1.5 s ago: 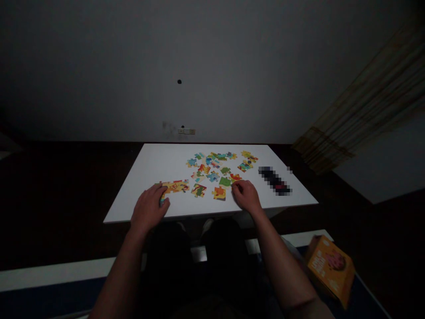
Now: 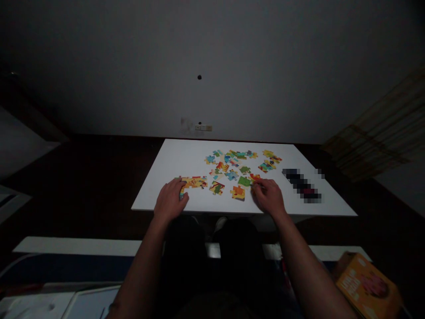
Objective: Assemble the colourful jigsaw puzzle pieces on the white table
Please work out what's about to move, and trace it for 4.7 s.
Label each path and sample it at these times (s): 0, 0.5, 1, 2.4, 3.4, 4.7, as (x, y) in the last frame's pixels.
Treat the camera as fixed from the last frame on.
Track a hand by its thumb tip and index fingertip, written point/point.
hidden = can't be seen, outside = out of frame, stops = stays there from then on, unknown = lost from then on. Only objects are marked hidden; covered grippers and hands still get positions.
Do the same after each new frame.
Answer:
teal, pink and red puzzle piece: (233, 163) (233, 163) (232, 164) (274, 181) (270, 182) (267, 181)
left hand: (185, 193)/(187, 184) (186, 192)/(187, 183) (186, 192)/(186, 183) (188, 191)/(188, 183) (163, 190)/(169, 187) (184, 189)/(184, 186)
right hand: (256, 186)/(252, 185) (243, 173)/(241, 170) (232, 168)/(232, 165) (283, 180)/(279, 175) (275, 183)/(273, 182) (276, 182)/(272, 181)

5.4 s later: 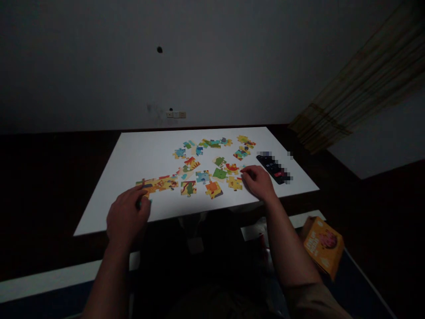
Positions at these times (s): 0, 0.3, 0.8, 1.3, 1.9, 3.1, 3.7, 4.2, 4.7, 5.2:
green, blue and orange puzzle piece: (240, 154) (240, 154) (240, 154) (240, 154) (235, 152) (227, 159) stops
yellow puzzle piece with blue and grey patches: (246, 148) (246, 148) (246, 148) (246, 148) (246, 148) (246, 148) (239, 149) (224, 167) (193, 222) (191, 228)
left hand: (146, 198)/(149, 191) (147, 196)/(148, 190) (148, 195)/(148, 190) (149, 194)/(149, 189) (149, 195)/(148, 189) (148, 194)/(147, 189) (145, 197)/(148, 191) (142, 204)/(146, 195) (180, 244)/(182, 231) (181, 245)/(183, 237)
right hand: (246, 174)/(243, 172) (247, 171)/(244, 168) (244, 172)/(239, 168) (243, 170)/(239, 167) (232, 168)/(230, 161) (245, 156)/(241, 151) (239, 155)/(236, 145) (224, 173)/(229, 161) (195, 228)/(197, 211) (193, 230)/(192, 220)

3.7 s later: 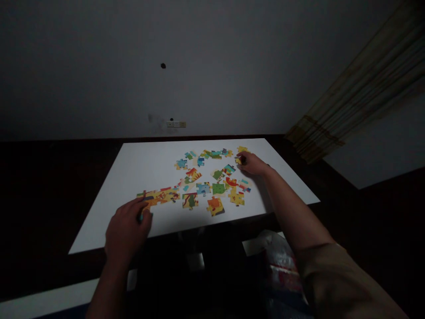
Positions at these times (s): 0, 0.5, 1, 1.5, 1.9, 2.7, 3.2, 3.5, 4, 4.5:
yellow puzzle piece with blue and grey patches: (240, 160) (227, 182) (197, 250) (194, 252) (190, 238) (182, 218) (248, 177) (246, 173) stops
left hand: (147, 210)/(150, 203) (144, 218)/(149, 209) (187, 265)/(188, 249) (187, 265)/(189, 255) (152, 232)/(155, 220) (140, 230)/(142, 211) (140, 228)/(142, 210) (139, 226)/(141, 210) (141, 221)/(139, 208) (162, 206)/(160, 188)
right hand: (240, 166)/(237, 156) (229, 187)/(233, 174) (203, 247)/(204, 229) (200, 248)/(198, 237) (192, 233)/(189, 227) (187, 213)/(184, 210) (254, 174)/(252, 168) (251, 172)/(246, 166) (249, 173)/(243, 168) (247, 171)/(243, 167)

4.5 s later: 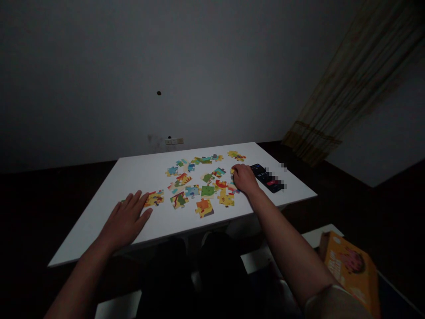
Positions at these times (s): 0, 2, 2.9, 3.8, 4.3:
yellow, teal and grey puzzle piece: (217, 158) (215, 161) (220, 161) (132, 218) (128, 221)
left hand: (149, 211)/(149, 195) (110, 226)/(116, 217) (111, 225)/(115, 216) (110, 229)/(113, 220) (107, 229)/(115, 217)
right hand: (236, 171)/(233, 169) (218, 164)/(215, 160) (221, 167)/(219, 163) (137, 213)/(133, 212) (135, 217)/(133, 217)

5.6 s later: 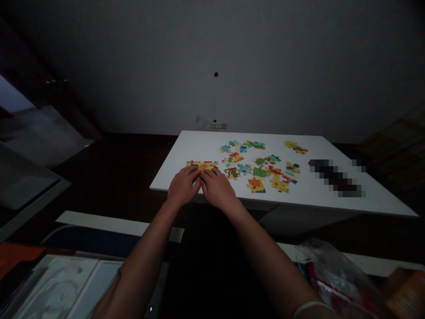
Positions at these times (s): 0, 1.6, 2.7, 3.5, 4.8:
right hand: (203, 182)/(198, 176) (275, 163)/(272, 160) (282, 180)/(280, 174) (293, 176)/(287, 171) unknown

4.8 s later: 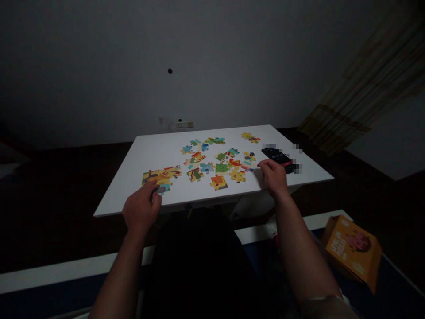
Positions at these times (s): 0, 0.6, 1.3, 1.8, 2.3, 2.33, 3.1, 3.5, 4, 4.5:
left hand: (155, 195)/(160, 184) (155, 195)/(160, 184) (155, 197)/(158, 185) (155, 201)/(159, 192) (156, 201)/(158, 190) (155, 201)/(157, 190) (156, 202)/(158, 194) stops

